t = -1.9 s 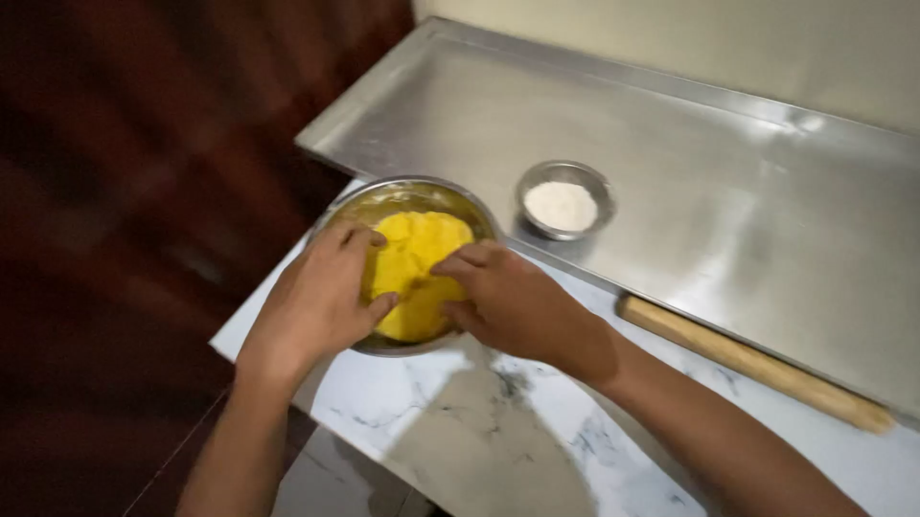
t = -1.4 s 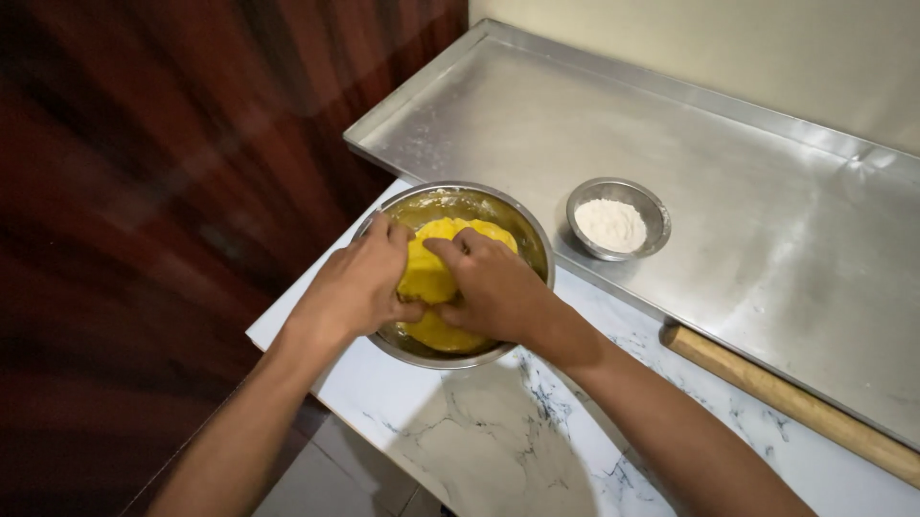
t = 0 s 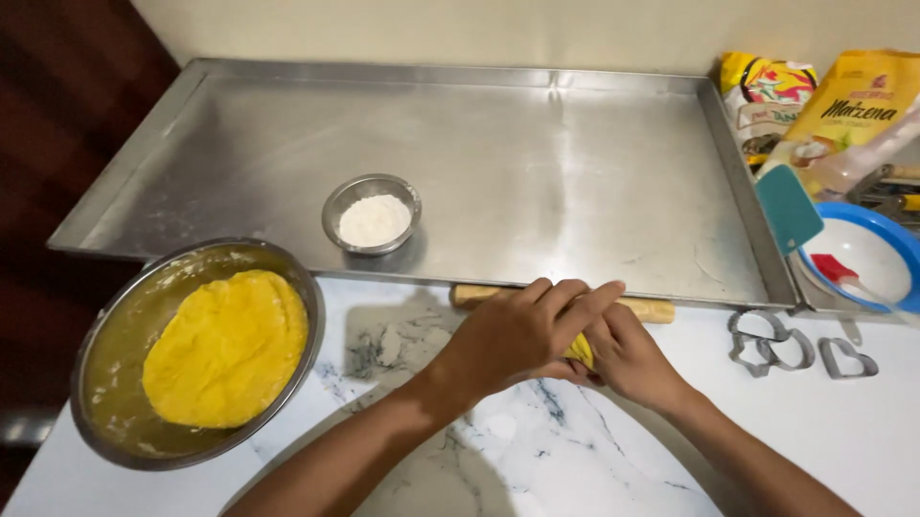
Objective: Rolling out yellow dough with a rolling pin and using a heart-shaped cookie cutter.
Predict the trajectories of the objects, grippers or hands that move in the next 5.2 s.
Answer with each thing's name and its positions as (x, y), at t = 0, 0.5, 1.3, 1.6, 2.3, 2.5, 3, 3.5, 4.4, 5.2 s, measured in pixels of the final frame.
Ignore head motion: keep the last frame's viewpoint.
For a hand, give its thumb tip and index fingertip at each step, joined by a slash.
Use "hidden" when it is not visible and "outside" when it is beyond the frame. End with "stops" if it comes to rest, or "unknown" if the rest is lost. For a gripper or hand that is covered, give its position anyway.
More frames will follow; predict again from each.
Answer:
small piece of yellow dough: (576, 345) (574, 336) (575, 335) (589, 329) (581, 314) (603, 314) (625, 305) (594, 296) (631, 310) (595, 321)
left hand: (579, 393)/(611, 283) (560, 333)/(551, 310) (553, 298)/(590, 280) (556, 280)/(619, 289) (537, 266)/(588, 289) (539, 262)/(600, 266) (637, 385)/(615, 256) (581, 315)/(585, 239) (603, 280)/(616, 258) (556, 232)/(631, 262)
right hand: (584, 311)/(567, 324) (540, 379)/(575, 332) (655, 286)/(568, 318) (658, 279)/(632, 280) (550, 317)/(578, 257) (598, 290)/(597, 260) (662, 259)/(631, 276) (648, 260)/(580, 254) (637, 281)/(632, 277) (556, 352)/(583, 258)

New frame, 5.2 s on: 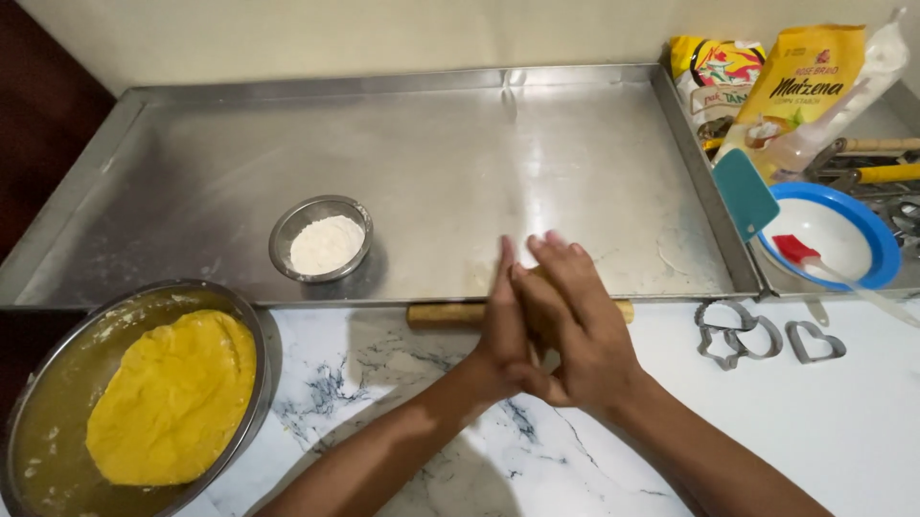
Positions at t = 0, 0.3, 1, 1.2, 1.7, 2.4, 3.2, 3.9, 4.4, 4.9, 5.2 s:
small piece of yellow dough: (543, 330) (582, 313) (539, 312) (499, 292) (546, 346) (527, 310) (553, 363) (524, 310) (533, 306) (541, 264) (519, 245)
left hand: (499, 246)/(578, 267) (496, 259)/(608, 293) (616, 352)/(568, 277) (535, 263)/(525, 278) (466, 237)/(556, 257) (543, 320)/(555, 269) (499, 263)/(580, 304) (469, 239)/(520, 290) (477, 246)/(526, 285) (565, 259)/(516, 212) (579, 263)/(521, 203)
right hand: (503, 366)/(521, 271) (532, 324)/(564, 271) (629, 249)/(516, 280) (593, 254)/(516, 257) (496, 371)/(518, 308) (612, 249)/(516, 259) (532, 367)/(542, 338) (502, 330)/(534, 279) (557, 287)/(555, 293) (589, 256)/(566, 279) (608, 249)/(541, 265)

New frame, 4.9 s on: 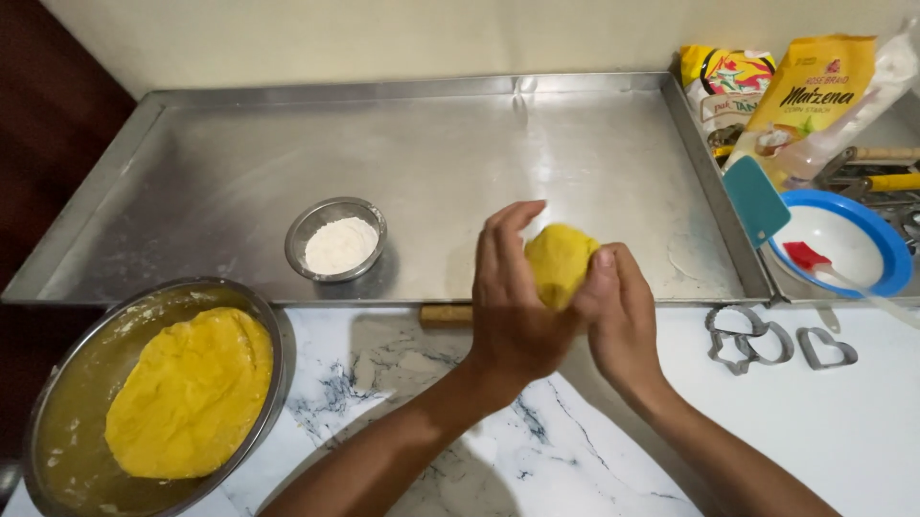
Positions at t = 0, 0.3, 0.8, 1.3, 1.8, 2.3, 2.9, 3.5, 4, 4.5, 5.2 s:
small piece of yellow dough: (559, 264) (537, 245) (546, 263) (561, 285) (567, 278) (567, 281) (598, 296) (545, 300) (580, 348) hidden hidden
left hand: (586, 259)/(534, 212) (599, 263)/(540, 203) (600, 293)/(554, 232) (566, 290)/(554, 265) (576, 305)/(562, 253) (560, 296)/(565, 217) (588, 318)/(589, 237) (511, 248)/(583, 262) (490, 250)/(620, 260) (534, 264)/(582, 284) (424, 215)/(508, 220)
right hand: (606, 257)/(582, 280) (627, 250)/(559, 265) (625, 242)/(583, 285) (546, 303)/(562, 251) (575, 291)/(579, 255) (539, 315)/(582, 239) (617, 299)/(606, 268) (499, 384)/(517, 274) (553, 317)/(564, 312) (529, 336)/(525, 253) (520, 381)/(549, 382)

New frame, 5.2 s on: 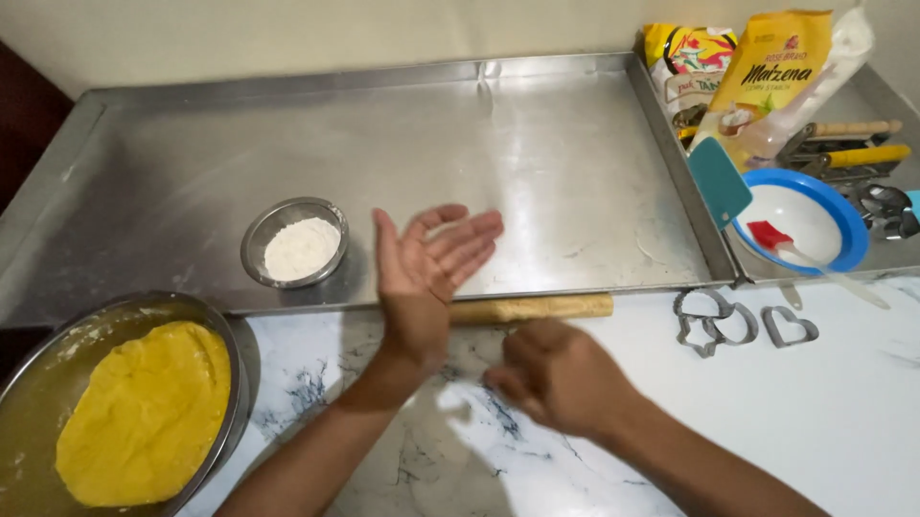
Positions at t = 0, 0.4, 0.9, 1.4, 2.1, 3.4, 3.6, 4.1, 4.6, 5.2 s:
wooden rolling pin: (502, 310) (502, 310) (502, 310) (502, 310) (502, 310) (510, 317) (513, 340) (524, 394) (497, 403) (504, 385)
left hand: (379, 215)/(470, 216) (336, 194)/(443, 196) (314, 183)/(437, 185) (327, 181)/(434, 205) (323, 176)/(433, 206) (470, 349)/(464, 320) (465, 360)/(443, 329) (480, 422)/(462, 387) (492, 356)/(466, 377) (518, 345)/(475, 275)
right hand: (491, 378)/(521, 377) (462, 412)/(454, 324) (524, 367)/(445, 312) (520, 415)/(484, 363) (462, 465)/(415, 344) (572, 350)/(569, 307) (582, 354)/(581, 319) (616, 417)/(610, 381) (573, 362)/(583, 356) (566, 354)/(557, 274)

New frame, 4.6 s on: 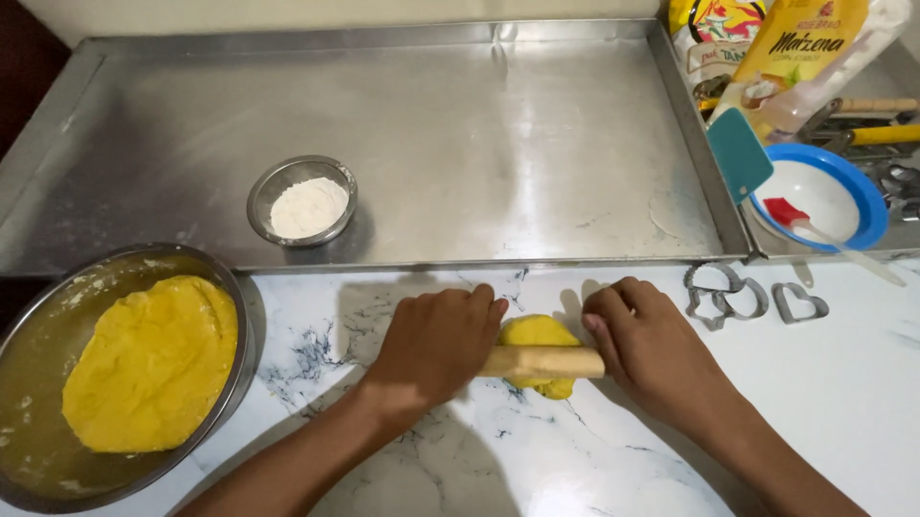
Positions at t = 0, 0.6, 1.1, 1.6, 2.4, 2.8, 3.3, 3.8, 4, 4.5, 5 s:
wooden rolling pin: (510, 360) (520, 343) (522, 347) (524, 372) (522, 382) (522, 340) (526, 342) (521, 324) (521, 321) (522, 313) (524, 301)
left hand: (506, 315)/(478, 335) (535, 304)/(491, 233) (528, 320)/(486, 240) (537, 388)/(498, 281) (532, 409)/(504, 300) (541, 295)/(487, 210) (545, 346)/(508, 236) (532, 269)/(499, 205) (529, 260)/(497, 197) (535, 259)/(494, 187) (553, 281)/(503, 193)
right hand: (587, 324)/(596, 319) (583, 314)/(575, 236) (582, 326)/(582, 242) (600, 362)/(585, 276) (600, 377)/(589, 288) (575, 296)/(577, 219) (584, 302)/(591, 228) (568, 271)/(568, 213) (570, 263)/(568, 198) (576, 259)/(576, 208) (573, 268)/(570, 195)

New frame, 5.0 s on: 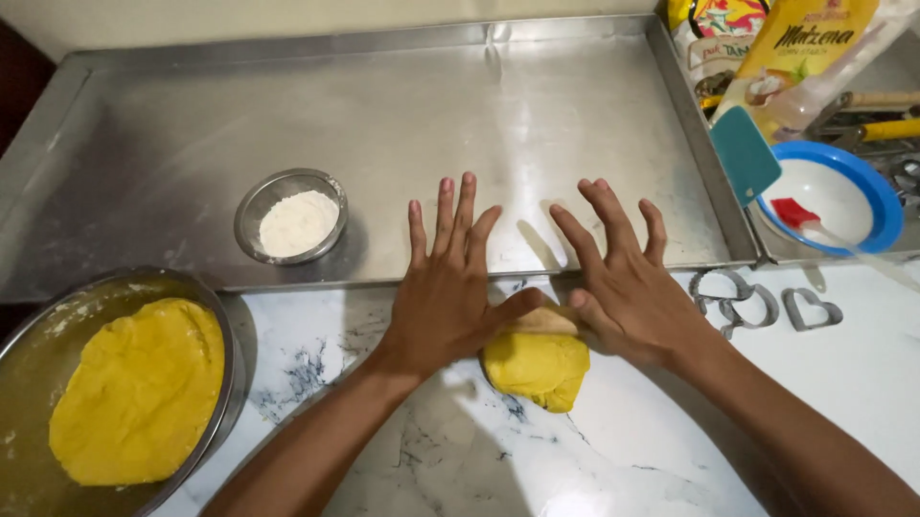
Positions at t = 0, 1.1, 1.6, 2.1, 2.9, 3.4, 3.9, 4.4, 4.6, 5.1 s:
wooden rolling pin: (515, 319) (510, 389) (505, 417) (511, 341) (510, 364) (508, 393) (502, 421) (504, 438) (509, 409) (510, 336)
left hand: (543, 299)/(491, 207) (533, 432)/(498, 332) (533, 502)/(499, 388) (537, 343)/(473, 222) (527, 399)/(483, 266) (527, 443)/(487, 328) (521, 498)/(492, 387) (492, 471)/(497, 414) (508, 461)/(484, 362) (535, 318)/(477, 201)
right hand: (563, 286)/(559, 208) (580, 405)/(570, 320) (594, 452)/(586, 367) (566, 297)/(575, 218) (574, 343)/(572, 264) (575, 399)/(565, 322) (579, 457)/(573, 374) (596, 494)/(586, 402) (584, 445)/(574, 350) (550, 299)/(555, 218)

